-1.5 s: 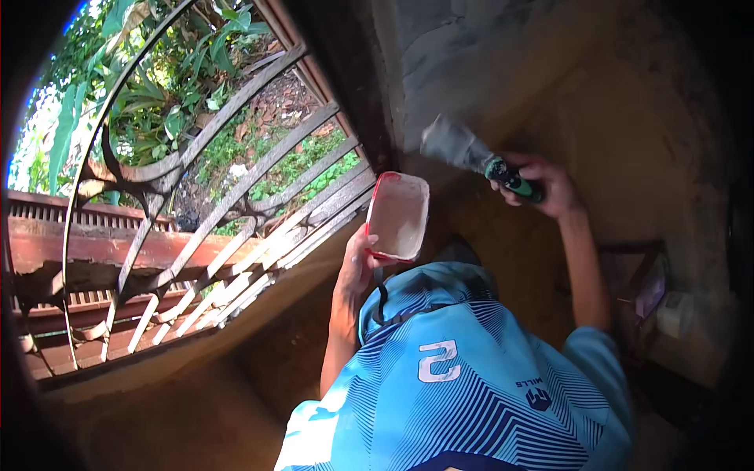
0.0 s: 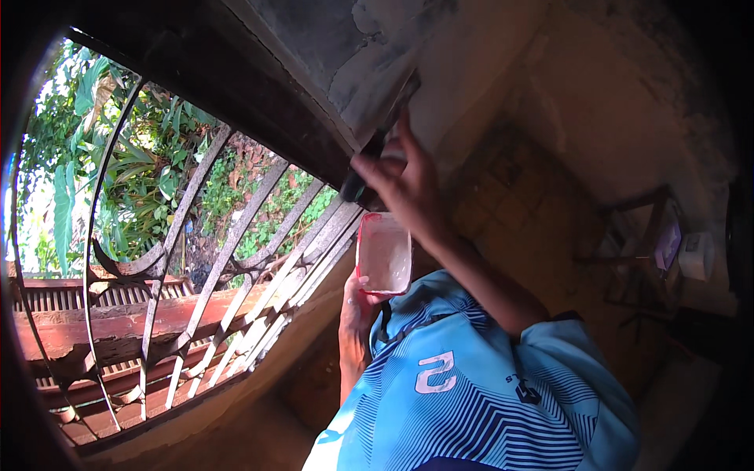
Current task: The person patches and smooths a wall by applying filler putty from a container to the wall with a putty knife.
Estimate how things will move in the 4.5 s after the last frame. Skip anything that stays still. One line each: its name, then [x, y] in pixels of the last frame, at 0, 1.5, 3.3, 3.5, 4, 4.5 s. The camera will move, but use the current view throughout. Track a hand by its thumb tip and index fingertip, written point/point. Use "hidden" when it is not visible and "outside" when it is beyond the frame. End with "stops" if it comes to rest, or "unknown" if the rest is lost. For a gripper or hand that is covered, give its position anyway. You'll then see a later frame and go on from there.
putty knife with green and black handle: [381, 135] [399, 132] [379, 144] [324, 224] [425, 112] [340, 226]
right hand: [354, 166]/[395, 113] [385, 150]/[418, 105] [356, 170]/[399, 124] [305, 260]/[337, 193] [411, 124]/[445, 85] [329, 261]/[344, 199]

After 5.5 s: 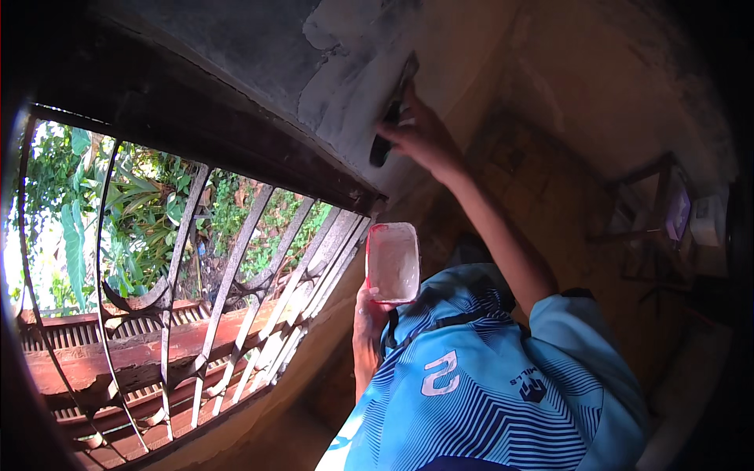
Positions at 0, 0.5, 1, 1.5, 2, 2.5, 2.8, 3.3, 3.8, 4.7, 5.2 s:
red-rimmed plastic putty container: [392, 263] [394, 258] [396, 260] [392, 259] [392, 261] [394, 260] [385, 270] [398, 301] [436, 339] [428, 336] [442, 320]
putty knife with green and black handle: [395, 108] [417, 148] [411, 120] [416, 115] [429, 113] [418, 163] [436, 204] [416, 243] [399, 278] [397, 287] [461, 272]
left hand: [375, 289]/[383, 271] [375, 285]/[381, 265] [374, 288]/[386, 275] [372, 286]/[380, 269] [372, 287]/[380, 270] [374, 290]/[383, 266] [367, 302]/[375, 276] [395, 335]/[392, 310] [439, 363]/[431, 351] [431, 354]/[422, 346] [443, 348]/[432, 330]
right hand: [378, 129]/[404, 81] [399, 171]/[426, 122] [405, 134]/[428, 93] [410, 131]/[428, 90] [420, 127]/[439, 92] [430, 172]/[419, 145] [454, 184]/[456, 165] [508, 241]/[503, 229] [503, 259]/[502, 254] [413, 269]/[406, 269] [511, 247]/[512, 236]

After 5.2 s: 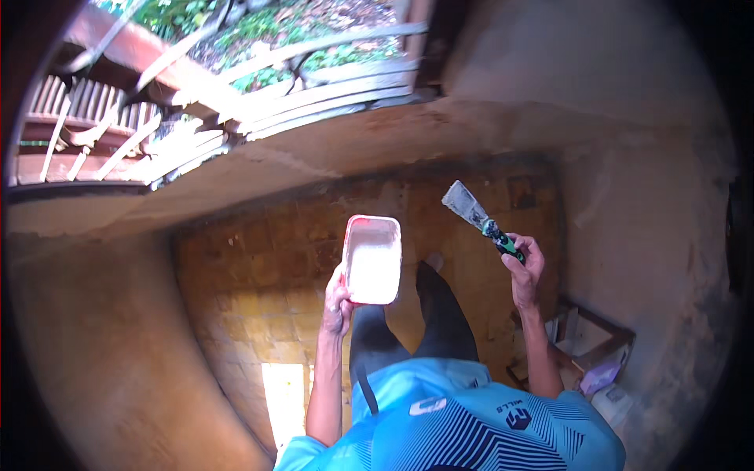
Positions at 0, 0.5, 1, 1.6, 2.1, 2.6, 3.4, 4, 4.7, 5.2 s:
red-rimmed plastic putty container: [372, 259] [446, 226] [417, 184] [335, 191] [329, 186] [408, 177] [571, 185] [583, 190] [561, 180] [551, 152]
putty knife with green and black handle: [484, 223] [640, 291] [605, 196] [329, 5] outside [633, 134] hidden hidden hidden hidden
left hand: [350, 288]/[351, 259] [420, 260]/[421, 228] [386, 222]/[390, 184] [303, 220]/[316, 196] [295, 213]/[313, 192] [367, 201]/[383, 170] [554, 225]/[538, 167] [567, 233]/[549, 169] [551, 213]/[530, 171] [536, 177]/[524, 151]
right hand: [506, 255]/[514, 245] [524, 272]/[525, 232] [527, 214]/[520, 188] [425, 140]/[419, 102] [428, 123]/[420, 93] [568, 206]/[542, 185] [647, 235]/[637, 215] [639, 222]/[627, 218] [625, 247]/[609, 228] [622, 230]/[603, 205]

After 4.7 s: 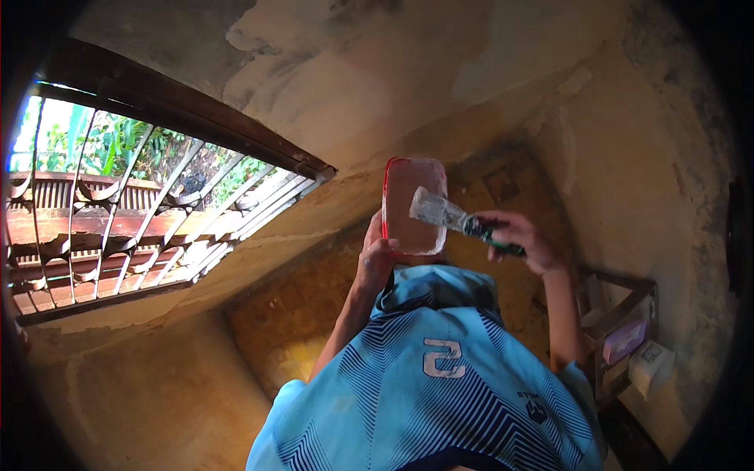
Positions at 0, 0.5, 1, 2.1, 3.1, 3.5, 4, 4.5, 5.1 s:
red-rimmed plastic putty container: [415, 206] [401, 188] [377, 180] [326, 213] [311, 215] [301, 220] [289, 225] [282, 228] [283, 231]
putty knife with green and black handle: [464, 221] [449, 211] [413, 213] [390, 111] [393, 123] [379, 122] [413, 111] [380, 137] [383, 131]
left hand: [390, 243]/[396, 207] [378, 220]/[386, 195] [353, 209]/[370, 186] [304, 242]/[319, 225] [291, 246]/[307, 223] [282, 252]/[298, 227] [270, 256]/[285, 234] [263, 258]/[279, 234] [262, 260]/[279, 238]
right hand: [494, 237]/[476, 225] [473, 227]/[456, 210] [425, 236]/[409, 212] [375, 118]/[409, 99] [377, 128]/[408, 107] [366, 129]/[394, 110] [399, 115]/[424, 99] [369, 140]/[396, 121] [367, 134]/[390, 118]

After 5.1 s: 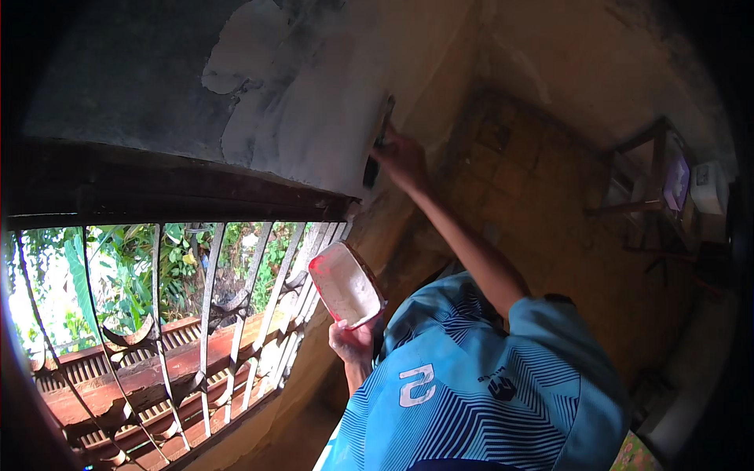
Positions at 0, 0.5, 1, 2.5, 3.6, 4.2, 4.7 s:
red-rimmed plastic putty container: [345, 285] [345, 287] [346, 284] [342, 288] [334, 300] [332, 307] [335, 313]
putty knife with green and black handle: [379, 140] [383, 146] [388, 112] [359, 151] [314, 180] [315, 204] [301, 193]
left hand: [341, 323]/[344, 295] [342, 324]/[344, 297] [342, 321]/[345, 294] [338, 324]/[342, 295] [334, 335]/[337, 305] [335, 342]/[337, 310] [339, 347]/[340, 317]
right hand: [368, 151]/[378, 126] [373, 157]/[381, 135] [380, 123]/[387, 97] [351, 167]/[363, 135] [309, 196]/[316, 170] [311, 226]/[323, 184] [290, 218]/[306, 175]

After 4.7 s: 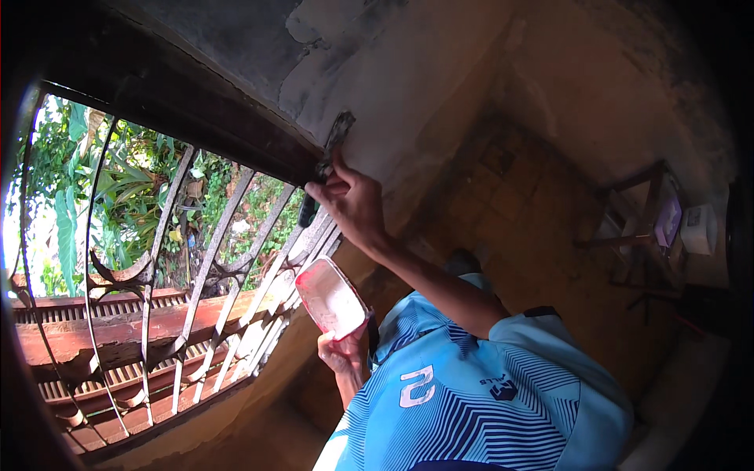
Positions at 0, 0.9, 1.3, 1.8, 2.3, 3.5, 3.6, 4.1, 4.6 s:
red-rimmed plastic putty container: [331, 299] [325, 315] [325, 320] [328, 322] [328, 321] [375, 265] [381, 264] [416, 251] [448, 236]
putty knife with green and black handle: [325, 167] [342, 149] [313, 191] [331, 155] [339, 132] [431, 232] [435, 225] [494, 180] [494, 175]
left hand: [332, 334]/[334, 305] [326, 348]/[328, 322] [326, 353]/[327, 327] [328, 354]/[329, 329] [328, 355]/[330, 329] [369, 308]/[360, 270] [376, 308]/[366, 266] [415, 294]/[396, 258] [456, 260]/[427, 241]
right hand: [311, 188]/[333, 151] [330, 163]/[363, 118] [296, 209]/[328, 152] [319, 174]/[352, 121] [328, 147]/[359, 95] [468, 229]/[428, 216] [459, 216]/[429, 213] [516, 178]/[484, 164] [489, 234]/[490, 229]

